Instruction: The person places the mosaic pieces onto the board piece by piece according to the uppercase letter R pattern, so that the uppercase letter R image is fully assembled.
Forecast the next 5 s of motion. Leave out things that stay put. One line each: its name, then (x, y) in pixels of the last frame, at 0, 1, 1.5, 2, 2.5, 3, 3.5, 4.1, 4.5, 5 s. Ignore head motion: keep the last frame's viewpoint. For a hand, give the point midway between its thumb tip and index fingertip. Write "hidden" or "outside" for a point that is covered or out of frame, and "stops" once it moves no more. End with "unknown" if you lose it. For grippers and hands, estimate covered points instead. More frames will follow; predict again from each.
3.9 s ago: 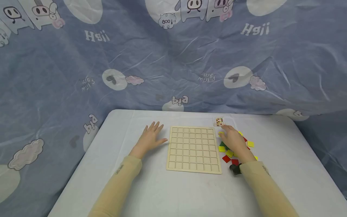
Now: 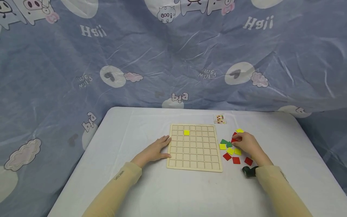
red square tile: (234, 141) (201, 130) (192, 132) stops
yellow square tile: (240, 131) (240, 131) (240, 131) (240, 131) (240, 131) (240, 131) (241, 131) (226, 124) (206, 129) (199, 134)
right hand: (236, 143) (203, 132) (196, 130) (197, 132) (210, 127) (242, 129) (246, 133) (230, 124) (211, 128) (203, 132)

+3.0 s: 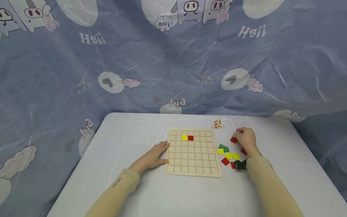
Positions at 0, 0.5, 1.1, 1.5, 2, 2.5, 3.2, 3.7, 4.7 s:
yellow square tile: (237, 135) (238, 135) (223, 128) (203, 134) (197, 138) stops
green quarter-circle tile: (221, 146) (221, 146) (221, 146) hidden hidden hidden (221, 146) (219, 145) (210, 135)
right hand: (239, 133) (242, 137) (227, 129) (208, 132) (201, 136) (203, 135) (224, 144) (223, 147) (213, 136)

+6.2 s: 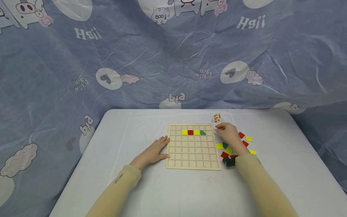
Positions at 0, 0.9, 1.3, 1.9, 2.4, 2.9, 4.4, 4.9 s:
red square tile: hidden (232, 133) (230, 131) (210, 135) (204, 138) stops
right hand: (220, 129) (236, 135) (233, 134) (216, 134) (208, 136) (208, 137) (229, 145) (229, 146)

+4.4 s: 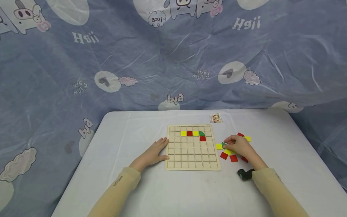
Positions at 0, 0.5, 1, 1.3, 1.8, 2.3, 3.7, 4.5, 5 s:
green quarter-circle tile: (224, 145) (223, 144) (223, 142) (217, 137) (204, 144) stops
yellow square tile: (234, 153) (234, 153) (234, 153) (234, 153) (234, 153) (234, 153) (236, 150) (221, 142) (199, 142)
right hand: (228, 145) (228, 146) (227, 143) (221, 138) (209, 143) (207, 143) (238, 152) (225, 142) (204, 140)

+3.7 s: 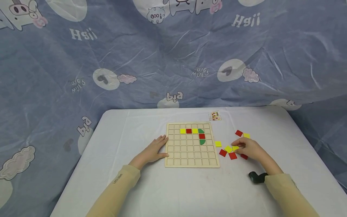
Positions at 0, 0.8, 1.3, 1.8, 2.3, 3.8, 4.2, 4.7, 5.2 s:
yellow square tile: (235, 148) (220, 139) (198, 139) (196, 142) stops
red square tile: (223, 153) (223, 153) (223, 153) (223, 153) (223, 153) (221, 150) (207, 140) (191, 141) (190, 142)
right hand: (237, 149) (225, 140) (203, 138) (200, 140) (206, 136) (223, 150) (208, 140) (194, 140) (192, 141)

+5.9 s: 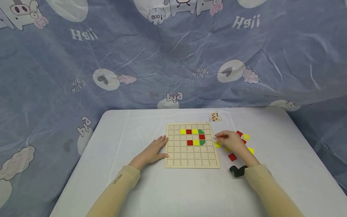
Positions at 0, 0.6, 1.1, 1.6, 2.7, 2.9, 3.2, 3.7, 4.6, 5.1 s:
yellow square tile: (218, 145) (218, 144) (219, 145) (208, 137) (183, 142) stops
red square tile: (239, 133) (239, 133) (239, 133) (239, 133) (239, 133) (239, 133) (239, 133) (238, 133) (236, 133) (215, 127)
right hand: (219, 138) (222, 145) (223, 146) (212, 136) (187, 141) (187, 142) (193, 136) (232, 129) (238, 136) (218, 128)

